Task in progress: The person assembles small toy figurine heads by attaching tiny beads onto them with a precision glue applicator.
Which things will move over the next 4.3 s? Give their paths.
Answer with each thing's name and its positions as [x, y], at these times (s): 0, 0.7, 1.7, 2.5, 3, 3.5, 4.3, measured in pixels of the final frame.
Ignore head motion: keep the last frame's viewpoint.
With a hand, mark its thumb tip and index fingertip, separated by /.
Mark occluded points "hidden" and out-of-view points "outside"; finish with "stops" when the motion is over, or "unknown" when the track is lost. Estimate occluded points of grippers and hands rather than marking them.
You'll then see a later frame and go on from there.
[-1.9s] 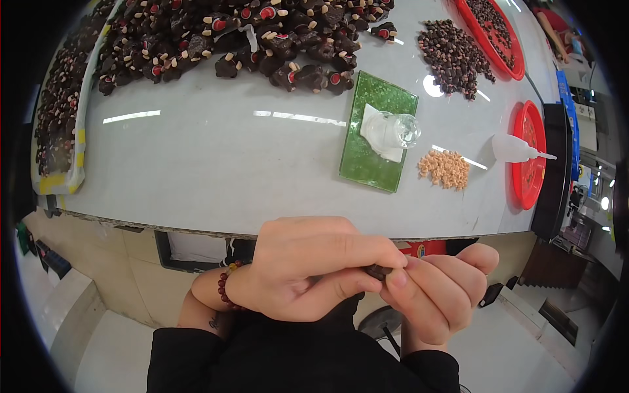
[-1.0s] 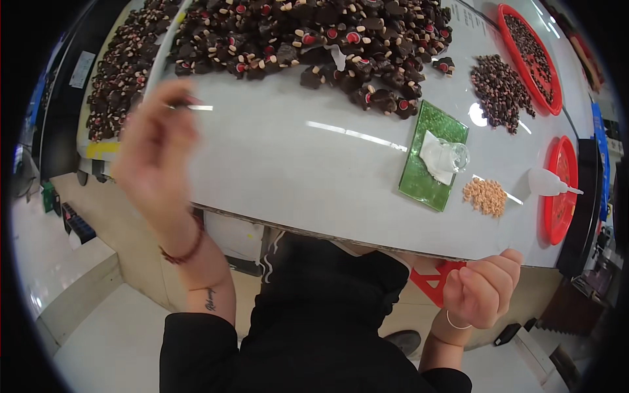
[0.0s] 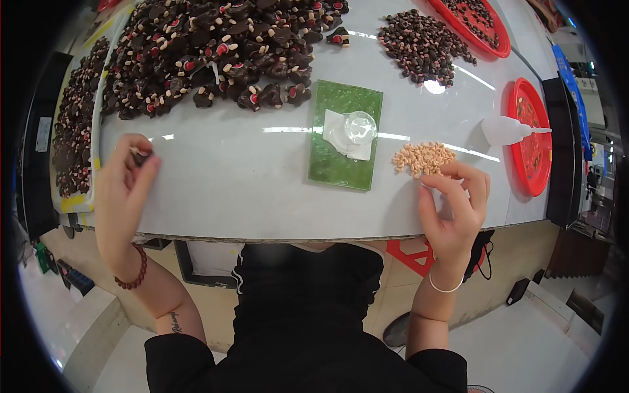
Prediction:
dark brown toy figurine: [141, 157] [330, 254] [331, 259] [315, 271] [309, 248] [299, 248] [319, 250]
tiny beige bead piece: hidden hidden [360, 269] [380, 141] [374, 142] [347, 266] [351, 266]
left hand: [150, 159]/[144, 152] [323, 252]/[331, 251] [348, 265]/[349, 266] [313, 305]/[329, 279] [305, 264]/[312, 230] [271, 233]/[308, 228] [292, 231]/[325, 227]
right hand: [429, 189]/[431, 181] [397, 254]/[409, 250] [352, 267]/[364, 258] [393, 148]/[397, 132] [389, 144]/[390, 132] [333, 256]/[345, 257] [337, 257]/[347, 257]

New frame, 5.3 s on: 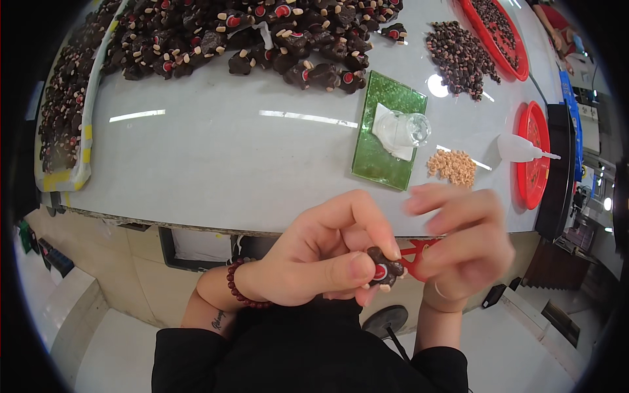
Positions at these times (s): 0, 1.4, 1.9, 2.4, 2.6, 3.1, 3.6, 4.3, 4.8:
dark brown toy figurine: [383, 268] [377, 264] [381, 270] [377, 254] [366, 258] [390, 256] [393, 274] [392, 286] [396, 288]
small dark brown toy part: hidden [402, 275] [403, 272] [439, 144] [431, 139] [460, 215] [412, 294] [403, 292] [408, 290]
left hand: [363, 264]/[388, 247] [397, 290]/[393, 268] [401, 291]/[394, 257] [378, 272]/[383, 244] [375, 291]/[379, 258] [385, 309]/[394, 228] [389, 308]/[399, 250] [399, 301]/[405, 273] [399, 310]/[408, 273]
right hand: [410, 248]/[434, 246] [408, 267]/[413, 265] [416, 261]/[419, 257] [445, 156]/[451, 152] [441, 149]/[446, 148] [457, 192]/[474, 193] [413, 263]/[413, 282] [404, 277]/[410, 289] [405, 279]/[416, 294]

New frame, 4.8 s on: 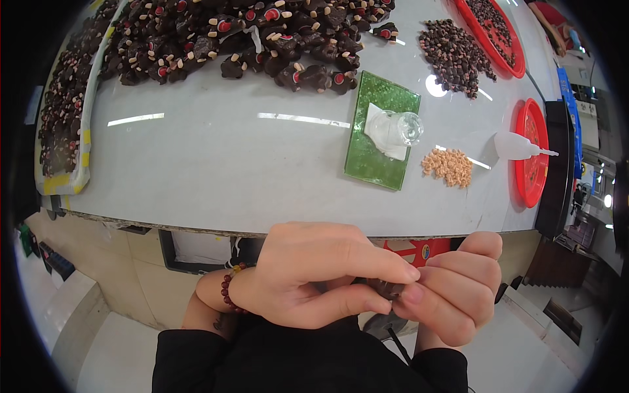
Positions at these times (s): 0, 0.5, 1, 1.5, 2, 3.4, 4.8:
dark brown toy figurine: hidden hidden hidden hidden [122, 110] [349, 251] [362, 276]
tiny beige bead piece: hidden hidden hidden hidden hidden [426, 175] [401, 287]
left hand: [389, 310]/[397, 272] [382, 314]/[394, 274] [349, 301]/[392, 269] unknown
right hand: [395, 279]/[404, 293] [400, 277]/[409, 293] [400, 277]/[414, 285] [436, 239]/[446, 242] [445, 227]/[457, 230] [438, 185]/[443, 180] [382, 282]/[404, 274]

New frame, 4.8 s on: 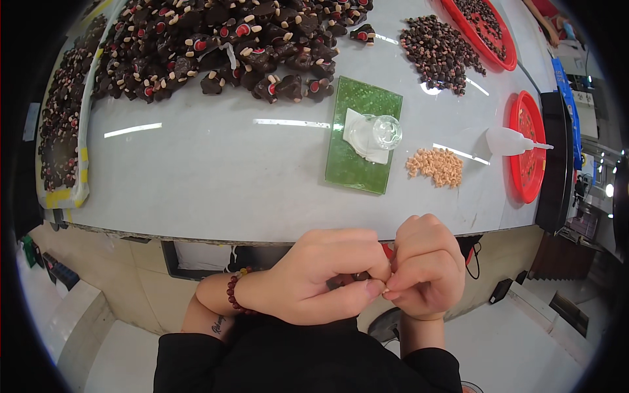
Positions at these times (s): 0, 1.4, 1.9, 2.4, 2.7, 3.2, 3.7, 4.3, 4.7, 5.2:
dark brown toy figurine: [346, 280] [324, 261] [358, 267] [363, 268] [355, 275] [339, 281] [348, 263] [343, 263] [340, 262] [335, 260]
tiny beige bead piece: [385, 291] hidden [383, 279] [388, 272] [379, 280] [361, 285] hidden hidden hidden hidden
small dark brown toy part: hidden hidden hidden hidden hidden [437, 86] [355, 267] [374, 285] [416, 166] [398, 139]
left hand: [371, 285]/[372, 284] [299, 260]/[328, 248] [326, 251]/[374, 253] [337, 256]/[373, 255] [331, 266]/[375, 260] [321, 275]/[345, 274] [352, 273]/[372, 250] [365, 291]/[360, 272] [352, 281]/[354, 245] [327, 272]/[350, 231]
right hand: [367, 286]/[387, 278] [373, 243]/[392, 235] [359, 259]/[385, 267] [361, 269]/[392, 259] [488, 158]/[506, 148] [447, 94]/[450, 87] [366, 268]/[356, 270] [386, 271]/[390, 267] [422, 174]/[431, 168] [411, 150]/[417, 145]

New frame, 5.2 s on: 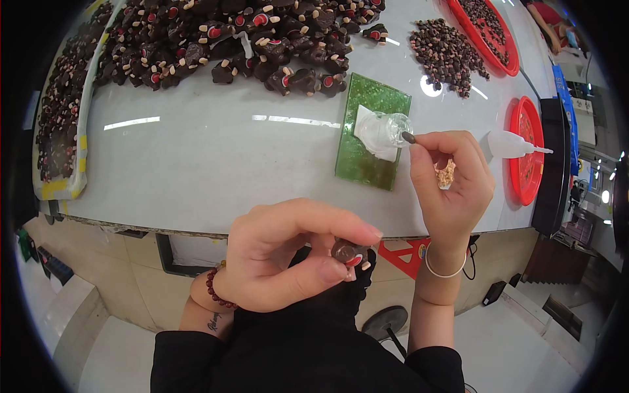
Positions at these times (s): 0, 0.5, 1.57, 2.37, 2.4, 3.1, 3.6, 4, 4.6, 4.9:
dark brown toy figurine: [350, 254] [378, 270] [324, 255] hidden hidden hidden hidden hidden hidden hidden
small dark brown toy part: [408, 138] [394, 300] hidden hidden hidden hidden hidden hidden hidden hidden
dark brown toy figurine: hidden hidden hidden [104, 94] [93, 101] [365, 265] [352, 263] [336, 260] [341, 252] [353, 256]
tiny beige bead piece: hidden hidden hidden hidden hidden hidden [415, 170] [407, 142] [384, 272] [382, 267]
left hand: [341, 267]/[366, 226] [364, 301]/[379, 247] [319, 254]/[315, 223] [112, 88]/[107, 79] [100, 91]/[95, 84] [371, 305]/[385, 264] [348, 275]/[365, 265] [334, 271]/[346, 256] [312, 244]/[356, 241] [322, 239]/[364, 241]
right hand: [420, 149]/[426, 145] [394, 272]/[402, 292] [398, 262]/[403, 271] [427, 229]/[434, 228] [432, 226]/[438, 224] [425, 180]/[427, 173] [430, 173]/[435, 167] [432, 144]/[428, 133] [366, 255]/[386, 262] [367, 261]/[392, 257]

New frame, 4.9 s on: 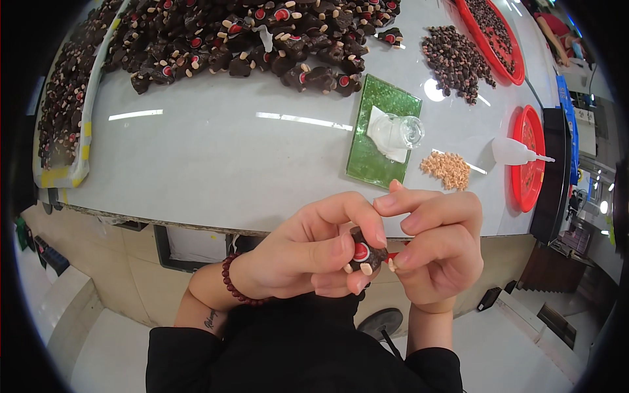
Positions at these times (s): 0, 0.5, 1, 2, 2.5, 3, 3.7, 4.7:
dark brown toy figurine: [366, 253] [375, 258] [385, 267] [364, 264] [355, 248] [367, 256] [353, 235] [380, 273]
tiny beige bead piece: [392, 264] [396, 264] [403, 271] [382, 272] hidden hidden hidden hidden
small dark brown toy part: hidden hidden hidden [455, 105] [391, 255] [387, 261] [417, 140] [389, 283]
left hand: [336, 235]/[376, 238] [354, 254]/[385, 250] [373, 268]/[397, 260] [347, 257]/[367, 263] [384, 276]/[377, 239] [388, 277]/[386, 252] [359, 254]/[360, 214] [388, 297]/[396, 257]
right hand: [378, 258]/[402, 255] [381, 256]/[409, 251] [386, 252]/[406, 259] [465, 110]/[466, 99] [404, 250]/[407, 240] [395, 250]/[405, 246] [430, 149]/[436, 144] [395, 267]/[397, 282]

